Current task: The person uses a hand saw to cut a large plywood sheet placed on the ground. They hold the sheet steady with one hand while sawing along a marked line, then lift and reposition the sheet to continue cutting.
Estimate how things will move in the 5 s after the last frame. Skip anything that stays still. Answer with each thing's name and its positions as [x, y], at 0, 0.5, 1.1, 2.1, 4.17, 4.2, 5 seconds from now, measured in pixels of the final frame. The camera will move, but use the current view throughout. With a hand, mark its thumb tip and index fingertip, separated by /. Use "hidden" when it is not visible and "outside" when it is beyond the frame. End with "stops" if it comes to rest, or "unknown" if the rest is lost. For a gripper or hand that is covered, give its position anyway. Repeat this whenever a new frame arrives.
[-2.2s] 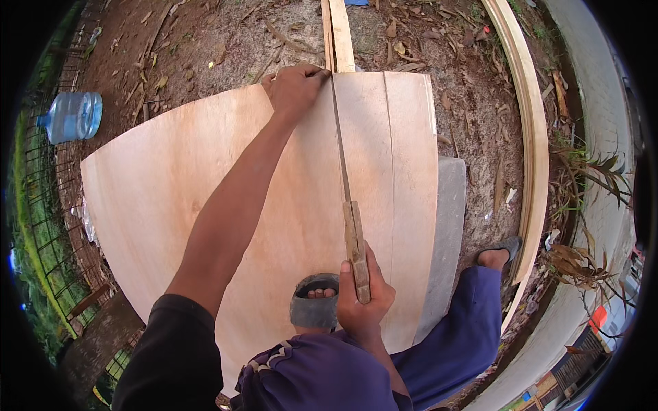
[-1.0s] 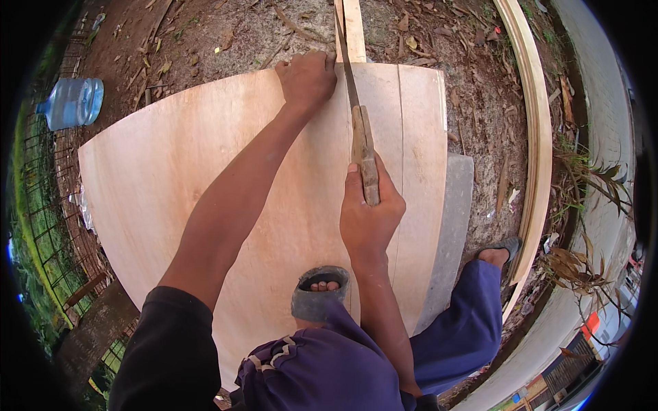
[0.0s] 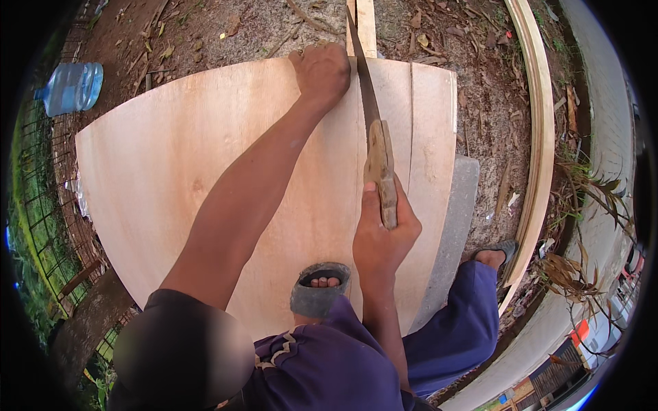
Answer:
hand saw with wooden handle: [372, 115] [369, 104] [375, 94] [364, 110] [366, 157] [365, 136] [369, 212]
right hand: [366, 179]/[381, 161] [359, 175]/[378, 151] [381, 165]/[375, 177] [352, 189]/[356, 207] [362, 237]/[364, 254] [362, 207]/[362, 223] [357, 290]/[361, 303]

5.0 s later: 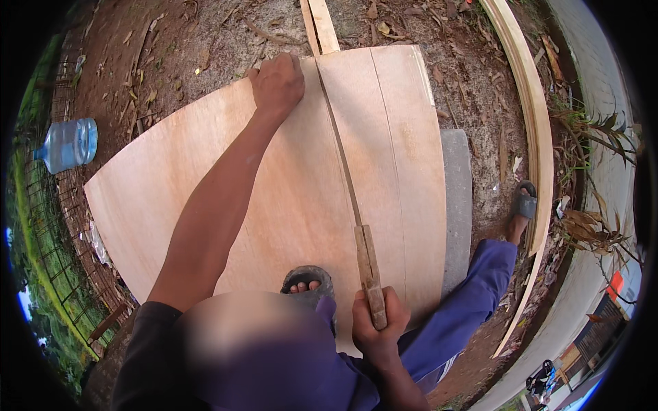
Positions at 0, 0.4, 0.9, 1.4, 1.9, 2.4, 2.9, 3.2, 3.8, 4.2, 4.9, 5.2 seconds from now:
hand saw with wooden handle: [353, 200] [338, 153] [342, 168] [342, 181] [349, 185] [352, 199] [357, 212] [339, 128] [339, 159] [338, 131] [361, 226] [343, 147]
right hand: [357, 280]/[364, 293] [342, 229]/[349, 241] [349, 249]/[357, 263] [349, 264]/[357, 281] [358, 271]/[365, 288] [362, 287]/[367, 304] [366, 301]/[373, 317] [347, 192]/[353, 209] [349, 232]/[356, 249] [346, 187]/[353, 204] [365, 311]/[373, 324] [347, 207]/[358, 227]

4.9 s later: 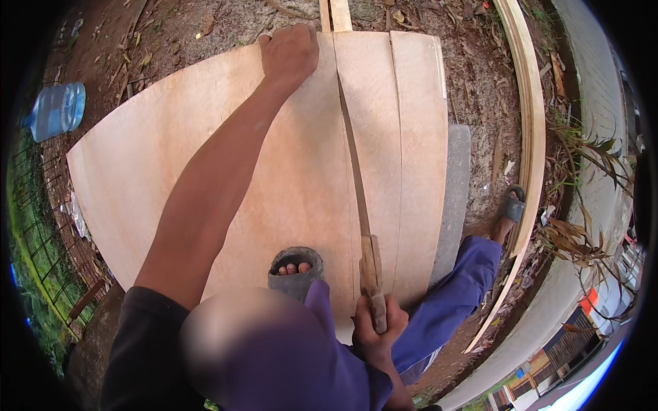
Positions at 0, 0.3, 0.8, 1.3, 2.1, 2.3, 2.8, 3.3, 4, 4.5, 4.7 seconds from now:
hand saw with wooden handle: [362, 211] [354, 128] [354, 137] [356, 142] [365, 238] [352, 146] [351, 143] [353, 152] [362, 226] [362, 245] [361, 219]
right hand: [360, 300]/[367, 313] [350, 190]/[360, 212] [351, 201]/[357, 220] [354, 206]/[361, 225] [363, 318]/[369, 329] [351, 209]/[358, 226] [350, 204]/[357, 222] [352, 213]/[359, 232] [360, 304]/[366, 319] [359, 319]/[365, 331] [356, 285]/[363, 299]

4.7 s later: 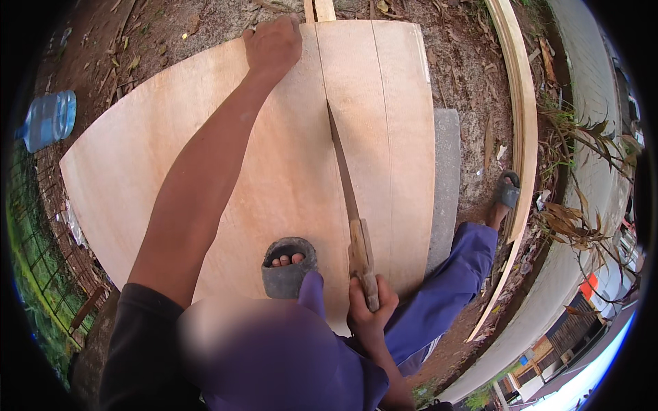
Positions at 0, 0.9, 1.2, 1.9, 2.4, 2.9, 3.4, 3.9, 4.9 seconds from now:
hand saw with wooden handle: [352, 206] [351, 229] [346, 216] [345, 201] [346, 200] [346, 201] [345, 191] [338, 166] outside
right hand: [350, 273]/[358, 287] [354, 305]/[361, 316] [349, 287]/[356, 303] [344, 267]/[353, 283] [347, 266]/[352, 280] [348, 262]/[356, 275] [344, 250]/[353, 266] [338, 219]/[343, 238] outside

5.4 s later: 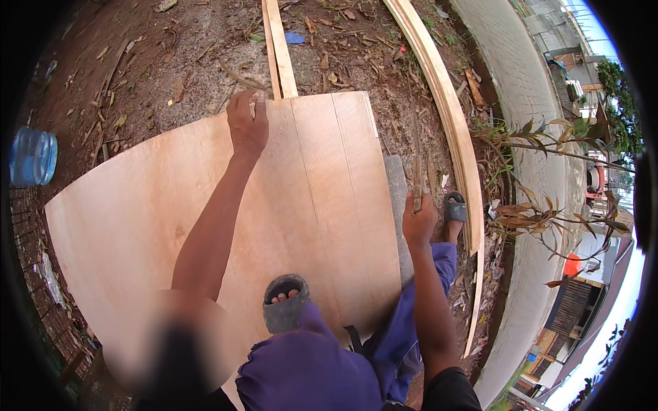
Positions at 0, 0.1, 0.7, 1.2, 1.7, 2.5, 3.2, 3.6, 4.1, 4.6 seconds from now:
hand saw with wooden handle: [417, 159] [424, 150] [446, 121] [420, 140] [425, 150] stops
large plywood sheet: [239, 236] [239, 236] [239, 236] [239, 236] [239, 236] [239, 236] [239, 236] [269, 291] [280, 247] [260, 254]
left hand: [260, 99]/[253, 91] [258, 130]/[248, 120] [219, 262]/[202, 245] [276, 256]/[234, 237] [274, 254]/[230, 232] [362, 203]/[306, 210] [349, 189]/[299, 205] [390, 238]/[385, 249] [413, 192]/[404, 174] [405, 185]/[392, 175]
right hand: [410, 195]/[415, 201] [419, 195]/[426, 199] [428, 171]/[438, 171] [422, 193]/[428, 191] [396, 92]/[396, 90] [441, 211]/[441, 209] [480, 189]/[480, 188] [387, 64]/[398, 69] [222, 94]/[222, 94] [195, 132]/[194, 137]

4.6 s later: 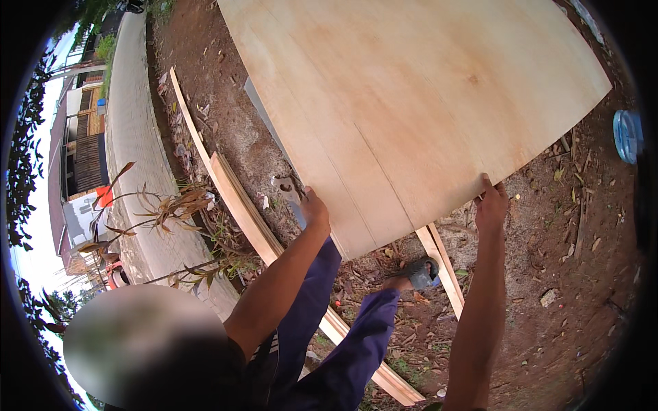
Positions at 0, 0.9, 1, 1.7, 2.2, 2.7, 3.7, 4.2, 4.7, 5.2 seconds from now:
large plywood sheet: [401, 87] [439, 181] [441, 185] [448, 177] [450, 172] [447, 163] [407, 119] [397, 157] stops
left hand: [308, 186]/[319, 190] [317, 298]/[337, 296] [320, 307]/[340, 305] [379, 315]/[390, 313] [389, 296]/[393, 297] [303, 217]/[310, 220] [328, 177]/[301, 172] [325, 178]/[325, 128] [319, 173]/[323, 122] [318, 171]/[319, 119]
right hand: [485, 174]/[485, 170] [538, 297]/[536, 293] [539, 305]/[538, 299] [524, 301]/[522, 299] [519, 287]/[515, 283] [529, 284]/[520, 291] [403, 269]/[418, 263] [342, 271]/[350, 274] [344, 284]/[346, 284] [327, 270]/[326, 269]

